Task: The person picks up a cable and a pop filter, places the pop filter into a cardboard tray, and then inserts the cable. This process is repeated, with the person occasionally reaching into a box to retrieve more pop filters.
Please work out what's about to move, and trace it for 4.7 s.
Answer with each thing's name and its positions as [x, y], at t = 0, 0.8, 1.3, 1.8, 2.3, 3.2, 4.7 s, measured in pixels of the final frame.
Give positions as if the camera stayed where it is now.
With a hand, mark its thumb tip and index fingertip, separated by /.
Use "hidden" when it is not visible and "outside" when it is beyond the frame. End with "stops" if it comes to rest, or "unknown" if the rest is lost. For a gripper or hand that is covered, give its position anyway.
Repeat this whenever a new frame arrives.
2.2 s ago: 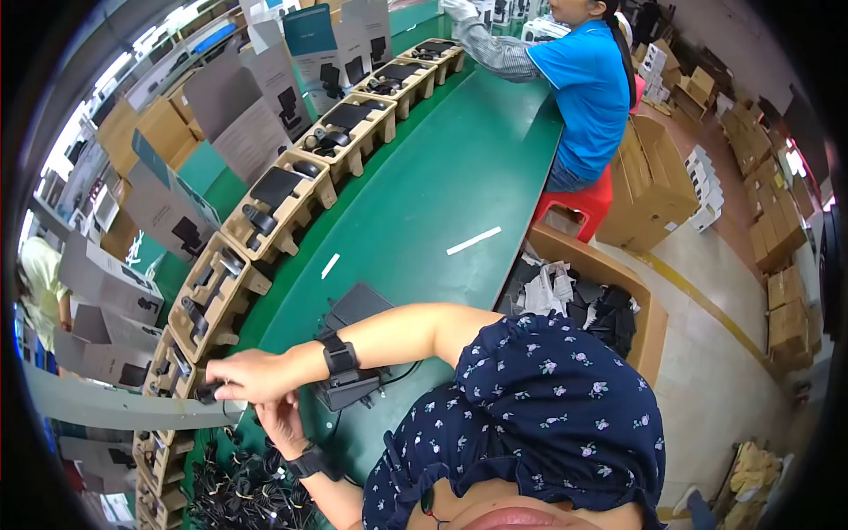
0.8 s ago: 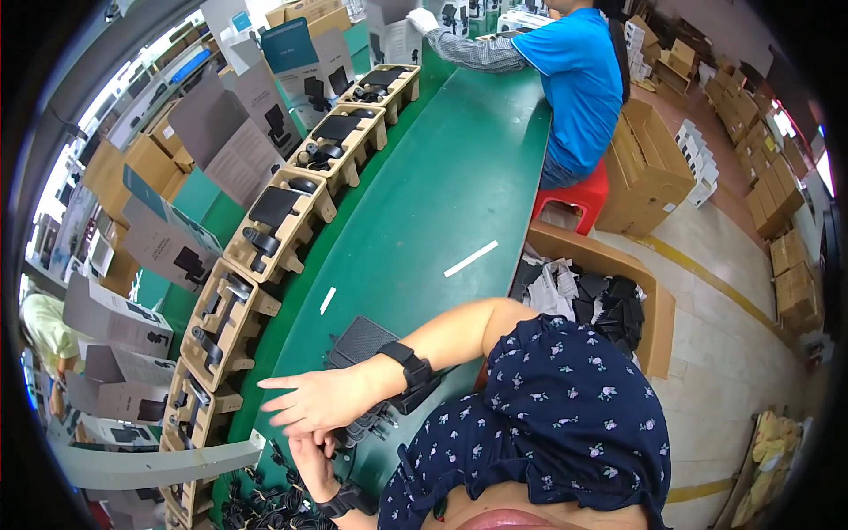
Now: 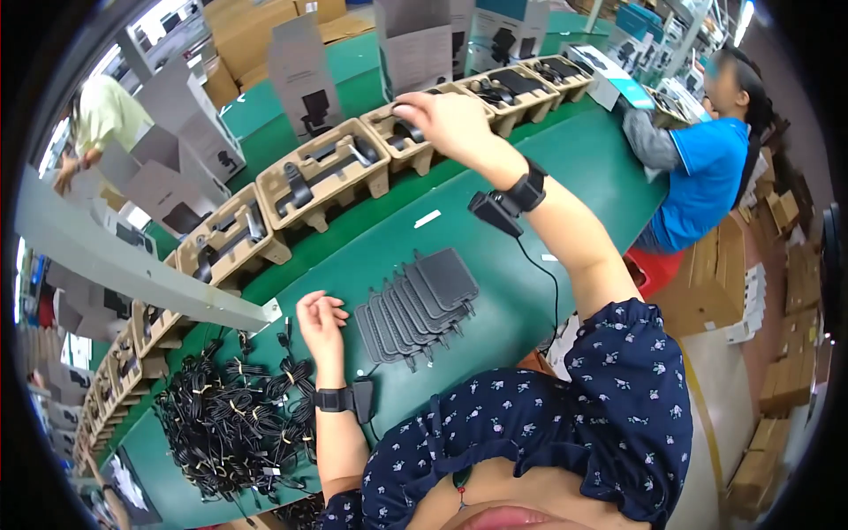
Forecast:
black square pop filter: [447, 278] [447, 278] [447, 278] [447, 278] [395, 295] [372, 208] [354, 139]
bundled black cable: [403, 117] [385, 122] [379, 124] [377, 124] [378, 133] stops
bundled black cable: [295, 372] [295, 372] [295, 372] [295, 372] [295, 372] [295, 372] [257, 403]
left hand: [322, 298]/[323, 294] [334, 309]/[331, 302] [330, 319]/[327, 311] [322, 315]/[321, 308] [318, 318]/[317, 312] [307, 331]/[309, 327] [314, 326]/[309, 321]
right hand: [401, 111]/[406, 102] [371, 116]/[387, 112] [390, 129]/[392, 113] [391, 119]/[393, 108] [390, 322]/[391, 268] [381, 205]/[388, 196] [263, 405]/[254, 392]

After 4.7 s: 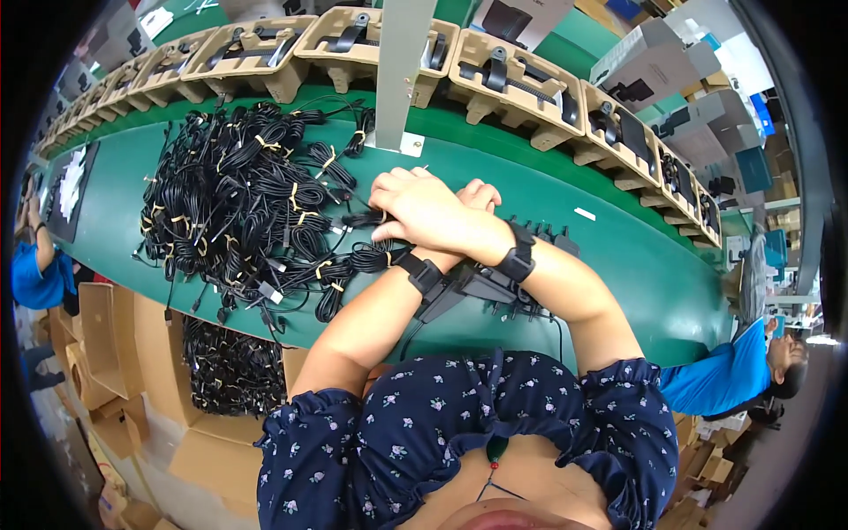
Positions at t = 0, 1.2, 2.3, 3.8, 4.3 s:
bundled black cable: [370, 219] [560, 208] [619, 130] [621, 134] hidden
left hand: [495, 209]/[497, 201] [497, 180]/[510, 213] [471, 199]/[474, 197] stops
right hand: [380, 227]/[380, 204] [536, 186]/[562, 155] [624, 118]/[626, 115] [621, 130]/[624, 129] [616, 113]/[626, 115]

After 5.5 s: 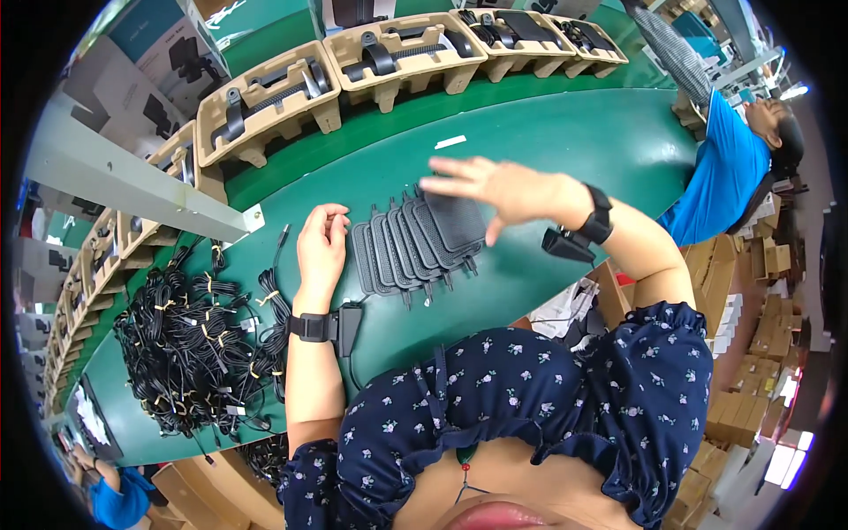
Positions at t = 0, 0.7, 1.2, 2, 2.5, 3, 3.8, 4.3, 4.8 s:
black square pop filter: [457, 220] [444, 66] [465, 34] [504, 25] [486, 31] stops
bundled black cable: [270, 295] [270, 295] [270, 295] [270, 295] [270, 295] [295, 282] [336, 210] [372, 264] [444, 22]
left hand: [341, 218]/[345, 212] [342, 218]/[346, 212] [360, 220]/[362, 214] [386, 196]/[387, 189] [383, 208]/[377, 199] [372, 210]/[370, 202] [326, 214]/[338, 192] [361, 246]/[372, 245] [308, 209]/[310, 202]
right hand: [496, 230]/[430, 184] [459, 62]/[463, 60] [472, 41]/[494, 22] [536, 33]/[526, 18] [304, 296]/[273, 309] [299, 259]/[294, 242] [331, 223]/[329, 199] [384, 272]/[353, 233] [450, 13]/[457, 6]

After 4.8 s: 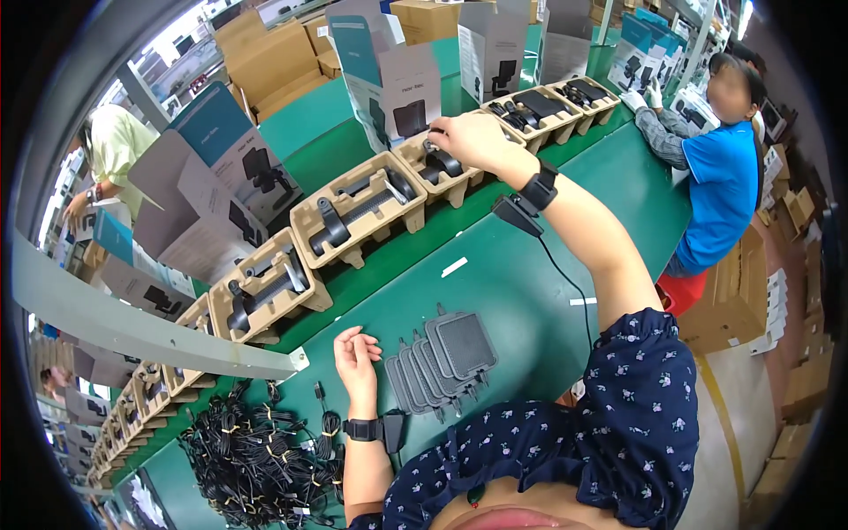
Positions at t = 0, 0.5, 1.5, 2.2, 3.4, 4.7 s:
black square pop filter: [465, 344] [465, 344] [465, 344] [426, 382] [399, 187] [364, 196]
bundled black cable: [431, 144] [424, 149] [415, 157] [429, 154] stops
left hand: [361, 336]/[361, 329] [355, 342]/[358, 336] [343, 354]/[346, 350] [328, 353]/[331, 349] [322, 360]/[327, 357] [318, 365]/[322, 361]
right hand: [432, 133]/[436, 123] [417, 147]/[423, 141] [418, 159]/[425, 154] [449, 401]/[398, 355] [405, 149]/[397, 140] [349, 197]/[336, 181]

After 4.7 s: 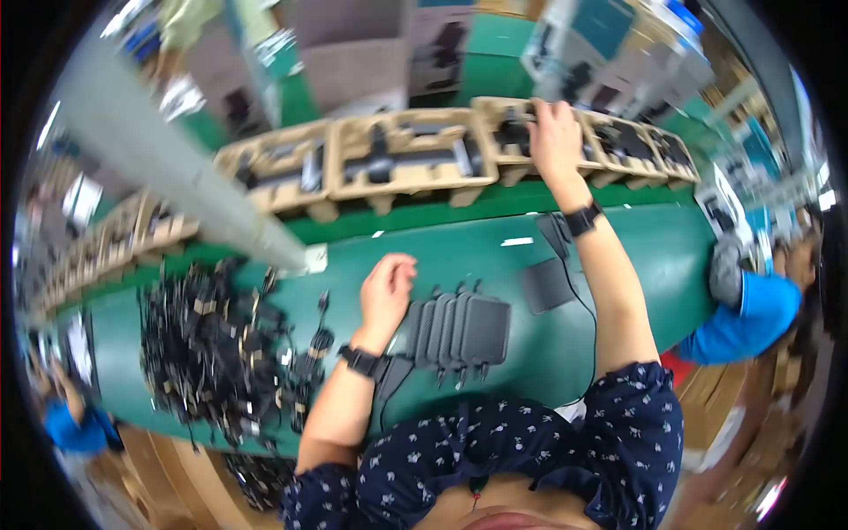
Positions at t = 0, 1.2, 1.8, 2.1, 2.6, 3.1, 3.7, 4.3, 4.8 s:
bundled black cable: [315, 352] [393, 194] [360, 248] [374, 319] [459, 209] [475, 151] [486, 111] stops
left hand: [402, 268]/[410, 265] [365, 254]/[381, 247] [361, 266]/[372, 244] [367, 280]/[386, 293] [356, 275]/[372, 269] [352, 282]/[359, 279] unknown
right hand: [531, 123]/[530, 103] [371, 205]/[387, 189] [353, 277]/[365, 252] [372, 305]/[360, 264] [469, 224]/[476, 196] [513, 117]/[518, 119] [491, 117]/[500, 104] [499, 126]/[503, 112] [500, 122]/[497, 118]

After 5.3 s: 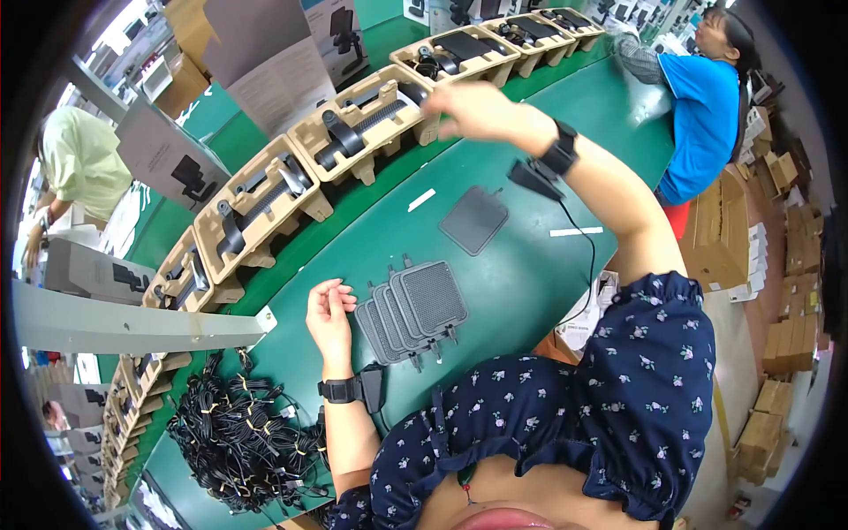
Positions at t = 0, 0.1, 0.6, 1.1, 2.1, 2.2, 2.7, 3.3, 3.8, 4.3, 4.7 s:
black square pop filter: [473, 220] [473, 220] [398, 94] [392, 94] stops
bundled black cable: hidden hidden hidden hidden [234, 389] [243, 408] [344, 228] [319, 265] [309, 320] [334, 158] [350, 126]
left hand: [337, 286]/[341, 280] [335, 287]/[340, 281] [326, 291]/[332, 287] [328, 297]/[332, 290] [313, 300]/[311, 287] [302, 309]/[303, 295] [274, 284]/[297, 265] [382, 312]/[347, 272] [345, 318]/[346, 323] [292, 303]/[284, 290] [295, 307]/[291, 297]
right hand: [454, 129]/[435, 109] [481, 203]/[442, 170] [402, 99]/[416, 84] [392, 91]/[399, 67] [240, 390]/[239, 381] [240, 408]/[239, 395] [330, 185]/[327, 197] [303, 251]/[290, 235] [319, 326]/[291, 306] [339, 178]/[334, 151] [362, 131]/[363, 115]

